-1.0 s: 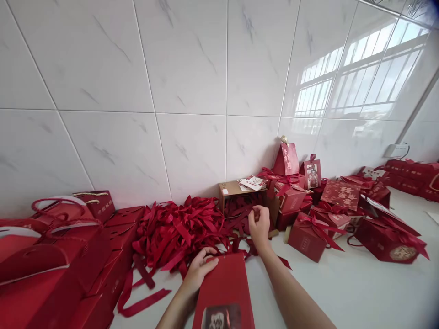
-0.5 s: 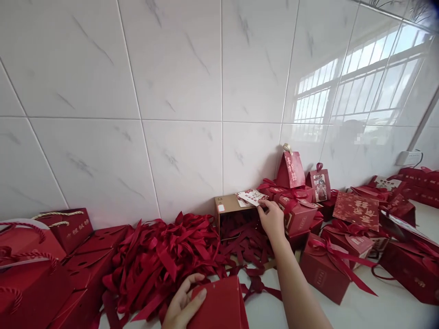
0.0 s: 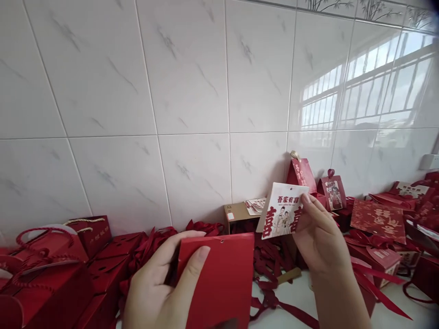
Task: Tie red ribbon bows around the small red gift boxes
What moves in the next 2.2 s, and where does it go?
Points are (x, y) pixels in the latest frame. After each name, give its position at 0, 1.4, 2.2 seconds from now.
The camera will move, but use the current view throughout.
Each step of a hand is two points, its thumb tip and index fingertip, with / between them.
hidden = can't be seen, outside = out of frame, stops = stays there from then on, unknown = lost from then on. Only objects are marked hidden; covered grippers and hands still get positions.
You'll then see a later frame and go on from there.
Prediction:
white wedding couple card: (283, 211) (209, 281) (209, 283)
right hand: (303, 197)/(301, 195) (231, 244)/(236, 232) (229, 248)/(238, 231)

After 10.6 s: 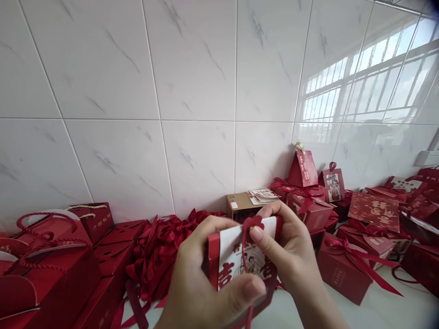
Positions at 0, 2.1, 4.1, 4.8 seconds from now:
red gift box with window: (244, 281) (237, 249) (245, 230) (242, 237)
white wedding couple card: (244, 256) (242, 267) (252, 243) (241, 245)
dark red loop handle strap: (250, 239) (213, 295) (230, 289) (222, 271)
left hand: (266, 277)/(242, 230) (229, 263)/(233, 259) (243, 286)/(245, 279) unknown
right hand: (252, 229)/(264, 218) (249, 293)/(261, 287) (265, 277)/(263, 270) (246, 260)/(246, 253)

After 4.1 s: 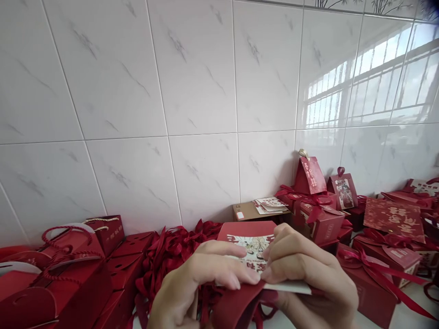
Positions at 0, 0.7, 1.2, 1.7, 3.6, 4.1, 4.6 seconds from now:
red gift box with window: (247, 242) (237, 252) (238, 291) (236, 325) outside stops
white wedding couple card: (257, 256) (240, 259) (236, 275) (235, 303) outside stops
dark red loop handle strap: (237, 303) (222, 287) (220, 238) (231, 249) outside stops
right hand: (268, 291)/(266, 284) (250, 273)/(250, 266) (237, 247)/(240, 247) (230, 266)/(233, 260) outside/(249, 284) (274, 322)/(253, 283) (237, 294)/(228, 272)

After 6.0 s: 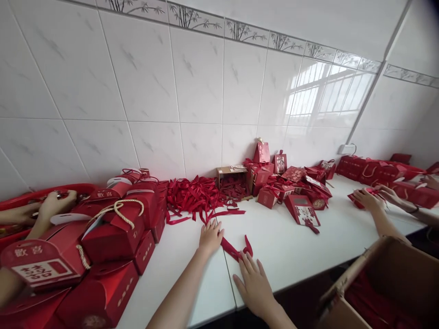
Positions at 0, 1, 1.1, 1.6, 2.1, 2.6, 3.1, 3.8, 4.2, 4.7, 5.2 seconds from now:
bunch of red ribbon strands: (233, 249) (206, 219) (208, 217) (228, 233) (246, 232) (219, 232) (257, 233) (240, 228) (253, 226) (240, 235) (224, 223)
right hand: (234, 274)/(238, 257) (195, 224)/(197, 221) (196, 224)/(200, 220) (234, 224)/(237, 217) (274, 225)/(278, 220) (214, 225)/(214, 219) (266, 220)/(273, 216) (249, 220)/(252, 215) (250, 226)/(252, 221) (255, 238)/(255, 231) unknown

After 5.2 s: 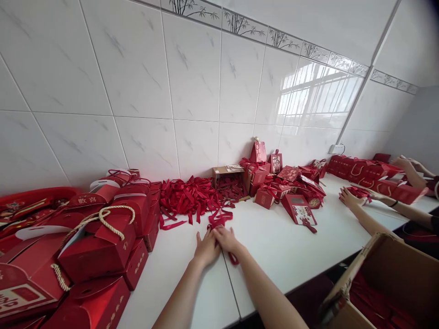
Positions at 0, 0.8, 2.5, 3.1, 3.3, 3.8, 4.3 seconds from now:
bunch of red ribbon strands: (223, 227) (248, 226) (216, 214) hidden hidden hidden hidden
left hand: (221, 242)/(223, 230) (222, 240)/(220, 229) (214, 235)/(200, 220) (216, 235)/(214, 231) (212, 233)/(210, 228) (226, 235)/(229, 237) (227, 235)/(229, 237)

